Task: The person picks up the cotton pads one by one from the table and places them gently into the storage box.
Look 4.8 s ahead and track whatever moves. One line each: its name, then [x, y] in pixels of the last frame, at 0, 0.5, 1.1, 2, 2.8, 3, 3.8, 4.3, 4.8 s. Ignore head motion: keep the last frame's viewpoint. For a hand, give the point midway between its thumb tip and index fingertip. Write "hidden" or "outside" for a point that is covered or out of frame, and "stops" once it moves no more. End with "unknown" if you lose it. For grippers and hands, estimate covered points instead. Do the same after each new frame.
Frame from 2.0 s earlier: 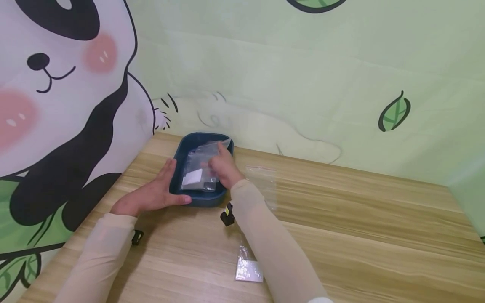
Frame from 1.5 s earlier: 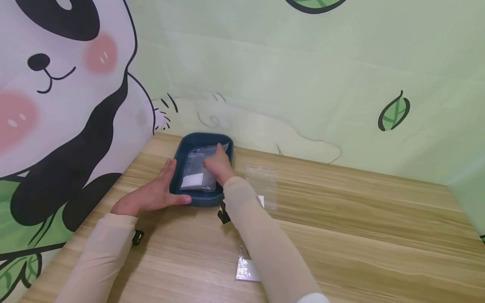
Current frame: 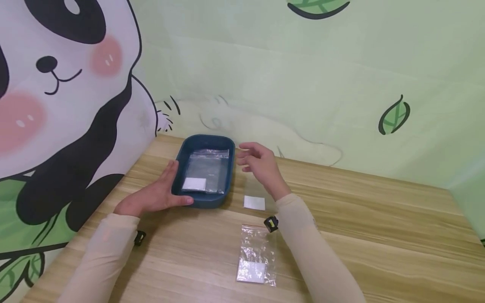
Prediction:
clear zip bag with white cotton pad: [258, 191] [258, 191] [258, 191] [265, 195] [272, 184] [271, 181] [259, 175] [247, 159] [226, 155]
right hand: [239, 152] [271, 179] [271, 183] [270, 190] [268, 184] [269, 181] [262, 172] [252, 158] [235, 153]

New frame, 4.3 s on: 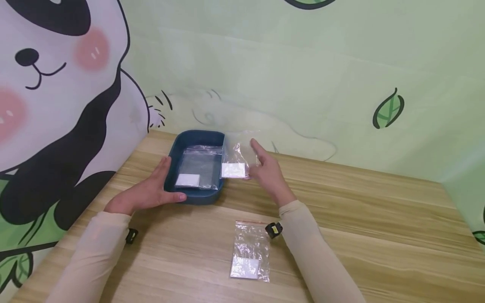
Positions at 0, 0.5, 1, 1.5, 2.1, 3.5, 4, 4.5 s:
clear zip bag with white cotton pad: [239, 156] [219, 151] [204, 155] [198, 163] [196, 166] stops
right hand: [246, 154] [228, 149] [213, 152] [202, 158] [201, 161] [203, 160] [202, 162] [242, 187]

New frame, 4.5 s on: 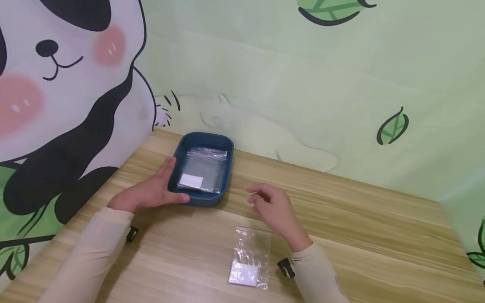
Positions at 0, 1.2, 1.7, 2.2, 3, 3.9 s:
clear zip bag with white cotton pad: [250, 258] [251, 256] [260, 253] [263, 241] [264, 236] [265, 235]
right hand: [247, 191] [259, 235] [263, 231] [262, 220] [260, 229] [261, 226]

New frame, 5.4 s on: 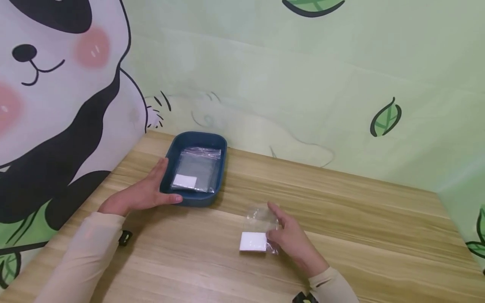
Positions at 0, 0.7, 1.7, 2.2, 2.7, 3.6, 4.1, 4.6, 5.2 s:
clear zip bag with white cotton pad: [260, 231] [250, 206] [230, 173] [216, 167] [209, 163] [194, 167] [194, 169] [193, 170] hidden
right hand: [263, 213] [255, 190] [238, 163] [227, 158] [217, 155] [204, 159] [201, 159] [198, 161] unknown

